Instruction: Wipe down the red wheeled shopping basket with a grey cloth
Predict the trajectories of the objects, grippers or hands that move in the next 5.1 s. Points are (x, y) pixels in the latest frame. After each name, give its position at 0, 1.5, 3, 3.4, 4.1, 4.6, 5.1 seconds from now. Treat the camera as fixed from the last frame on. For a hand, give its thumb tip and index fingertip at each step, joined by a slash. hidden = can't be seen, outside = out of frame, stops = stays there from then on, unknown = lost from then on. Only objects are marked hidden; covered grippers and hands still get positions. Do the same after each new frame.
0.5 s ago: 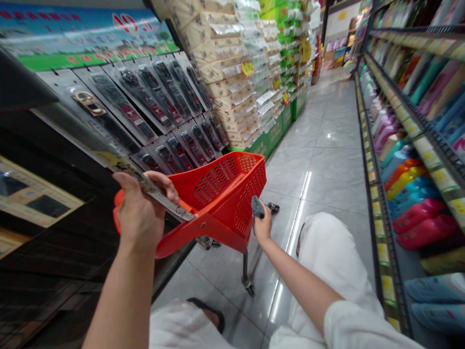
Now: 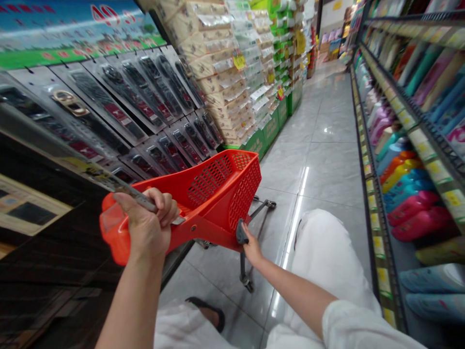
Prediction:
grey cloth: (241, 233) (248, 222) (225, 235) (260, 186) (246, 226) (237, 212) (241, 215)
left hand: (112, 191)/(160, 213) (120, 184)/(163, 210) (120, 185)/(164, 204) (124, 185)/(166, 206) (118, 185)/(163, 206) (121, 185)/(165, 207) (115, 191)/(162, 207)
right hand: (243, 242)/(240, 222) (245, 225)/(245, 213) (227, 222)/(230, 220) (255, 192)/(258, 181) (248, 230)/(246, 215) (239, 226)/(232, 209) (243, 224)/(241, 212)

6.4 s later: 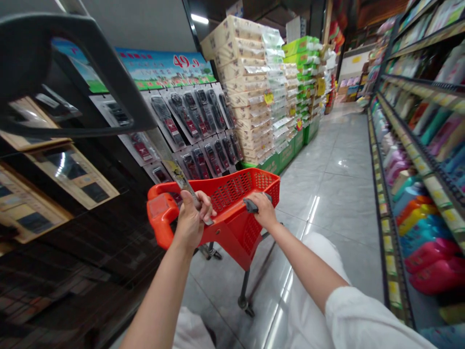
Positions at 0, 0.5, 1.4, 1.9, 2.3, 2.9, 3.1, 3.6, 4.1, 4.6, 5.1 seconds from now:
red wheeled shopping basket: (234, 208) (238, 207) (232, 212) (232, 212) (227, 215) (224, 219) (226, 216) (222, 217) (216, 220) stops
grey cloth: (251, 205) (253, 205) (256, 207) (234, 220) (219, 228) (229, 245) (224, 241) (225, 239) (258, 258) (247, 238) (217, 222)
left hand: (185, 190)/(208, 206) (187, 188)/(210, 205) (179, 189)/(204, 204) (181, 192)/(206, 205) (185, 200)/(207, 204) (184, 204)/(199, 212) (185, 202)/(200, 211) (185, 202)/(202, 210) (193, 199)/(209, 207) (196, 196)/(211, 205) (175, 191)/(207, 206)

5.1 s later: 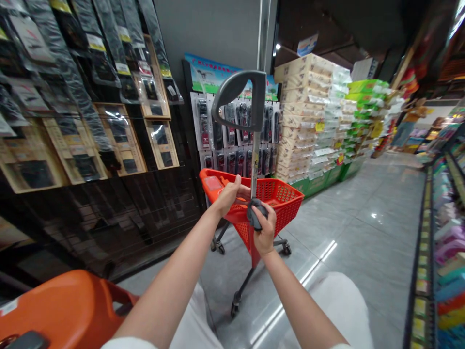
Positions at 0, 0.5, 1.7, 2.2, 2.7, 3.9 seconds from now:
red wheeled shopping basket: (260, 207) (255, 213) (251, 216) stops
grey cloth: (256, 212) (249, 189) (250, 99) (226, 91) (246, 123) (249, 204)
left hand: (240, 175)/(254, 196) (234, 174)/(250, 194) (234, 173)/(251, 196) (231, 173)/(251, 195) (230, 173)/(250, 197) (228, 171)/(252, 191)
right hand: (256, 218)/(251, 206) (248, 192)/(242, 177) (256, 116)/(247, 75) (223, 97)/(211, 71) (240, 141)/(219, 136) (249, 208)/(239, 200)

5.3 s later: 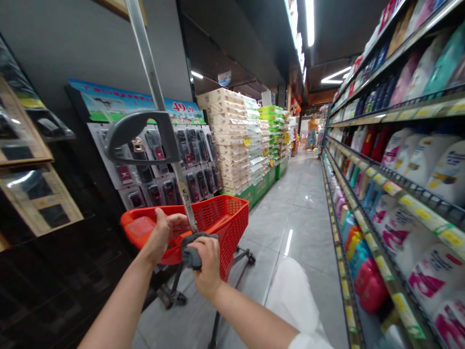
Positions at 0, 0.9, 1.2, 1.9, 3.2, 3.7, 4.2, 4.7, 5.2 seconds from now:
red wheeled shopping basket: (205, 235) (202, 234) (201, 236) (203, 241) (207, 239) (209, 239) (210, 238) (218, 242) (225, 234)
grey cloth: (193, 250) (213, 247) (206, 253) (240, 237) (242, 223) (246, 217) (253, 218) (260, 220) (261, 220)
left hand: (165, 204)/(190, 224) (164, 226)/(169, 224) (168, 229)/(173, 226) (190, 225)/(193, 227) (182, 237)/(178, 249) (193, 235)/(190, 247) (191, 236)/(189, 251) (201, 241)/(210, 253) (207, 230)/(219, 245)
right hand: (197, 263)/(190, 247) (213, 258)/(210, 235) (207, 262)/(206, 238) (237, 240)/(235, 229) (237, 231)/(239, 211) (243, 225)/(246, 209) (247, 227)/(248, 211) (256, 225)/(257, 213) (254, 230)/(254, 215)

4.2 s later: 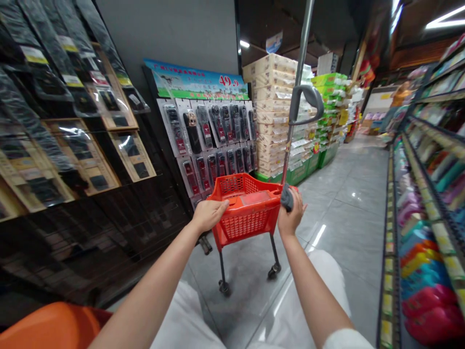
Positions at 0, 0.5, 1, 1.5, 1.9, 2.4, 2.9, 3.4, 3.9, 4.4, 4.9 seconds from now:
red wheeled shopping basket: (243, 207) (251, 212) (258, 207) (254, 209) (255, 213) (264, 212) (265, 208) (256, 217) (244, 235) (240, 245) (238, 245)
grey cloth: (287, 198) (296, 201) (296, 202) (291, 210) (312, 234) (315, 209) (319, 200) (320, 187) (282, 196) (264, 195) (239, 188)
left hand: (228, 202)/(225, 214) (236, 207)/(242, 220) (242, 200)/(251, 215) (251, 208)/(267, 212) (271, 224)/(284, 217) (246, 218)/(246, 212) (253, 213)/(253, 205) (266, 237)/(264, 219) (233, 215)/(230, 201) (210, 205)/(202, 201) (201, 212)/(202, 211)
right hand: (280, 205)/(283, 191) (290, 205)/(293, 194) (288, 210)/(290, 196) (288, 214)/(288, 203) (301, 225)/(300, 225) (312, 209)/(312, 200) (314, 198)/(317, 199) (316, 187)/(317, 183) (282, 202)/(280, 191) (269, 199)/(261, 193) (248, 187)/(239, 179)

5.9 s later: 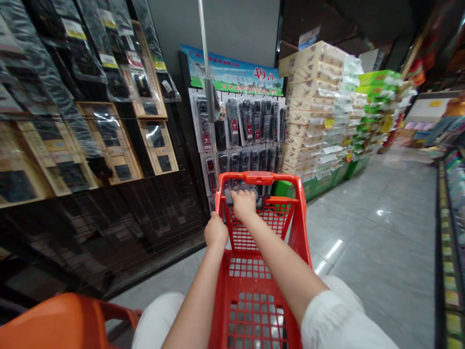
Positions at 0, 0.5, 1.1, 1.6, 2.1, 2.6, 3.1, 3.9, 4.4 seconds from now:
red wheeled shopping basket: (258, 264) (257, 255) (257, 245) (249, 239) (252, 242) (252, 239) (255, 240) (256, 242) (252, 240)
grey cloth: (240, 198) (265, 198) (269, 173) (234, 174) (220, 186) (253, 174) (234, 175) (260, 175) (273, 176)
left hand: (220, 220)/(220, 219) (222, 211)/(215, 209) (219, 207)/(219, 203) (212, 211)/(212, 206) (213, 212)/(211, 209) (214, 211)/(213, 208) (217, 210)/(217, 206) (218, 208)/(218, 205) (215, 207)/(216, 205)
right hand: (238, 200)/(234, 195) (272, 202)/(264, 193) (267, 176)/(267, 171) (229, 177)/(229, 173) (219, 193)/(209, 182) (253, 178)/(250, 170) (225, 180)/(219, 170) (265, 184)/(253, 173) (279, 181)/(267, 180)

